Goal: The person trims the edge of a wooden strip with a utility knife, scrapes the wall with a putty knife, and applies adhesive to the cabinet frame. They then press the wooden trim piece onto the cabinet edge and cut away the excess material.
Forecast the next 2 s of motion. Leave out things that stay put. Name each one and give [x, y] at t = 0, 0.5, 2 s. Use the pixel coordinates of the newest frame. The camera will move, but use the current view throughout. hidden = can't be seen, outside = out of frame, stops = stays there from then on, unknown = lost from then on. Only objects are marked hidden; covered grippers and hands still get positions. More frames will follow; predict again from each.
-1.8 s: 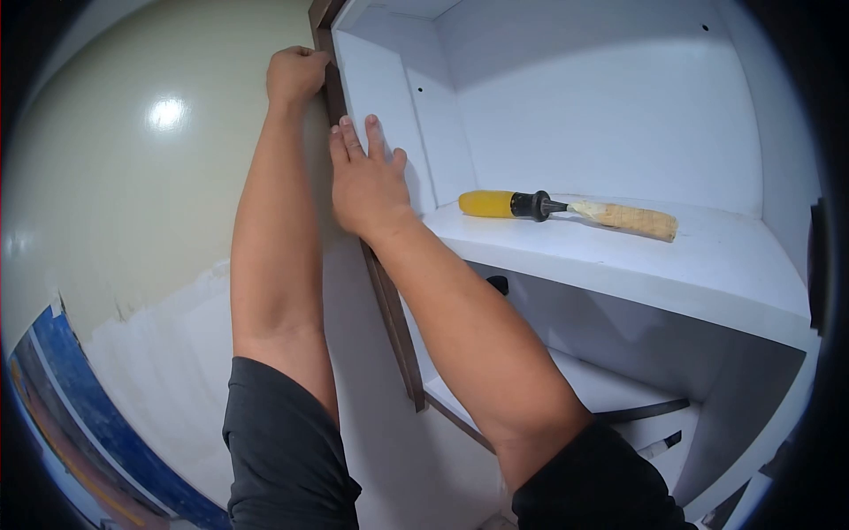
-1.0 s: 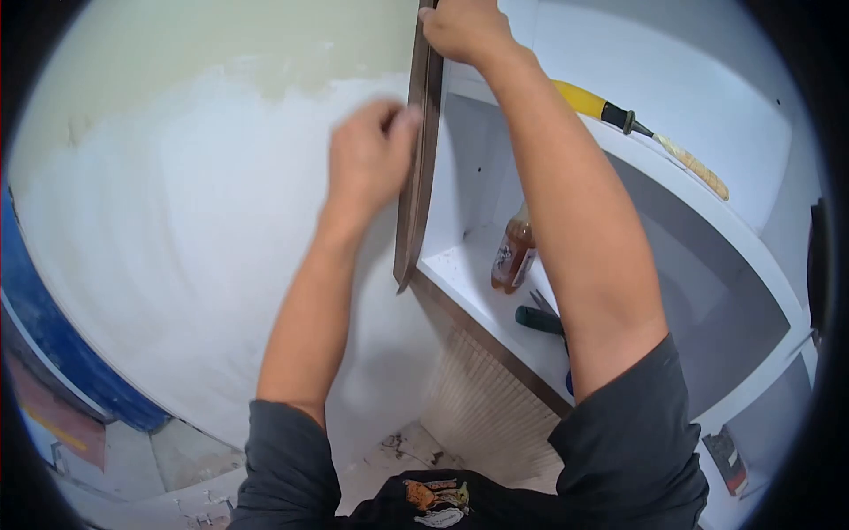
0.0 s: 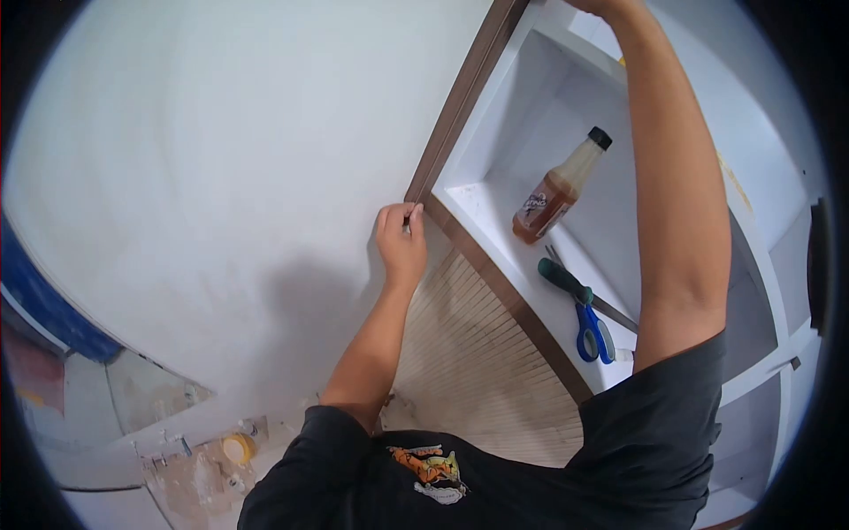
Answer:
long brown wooden trim strip: [501, 20] [487, 49] outside

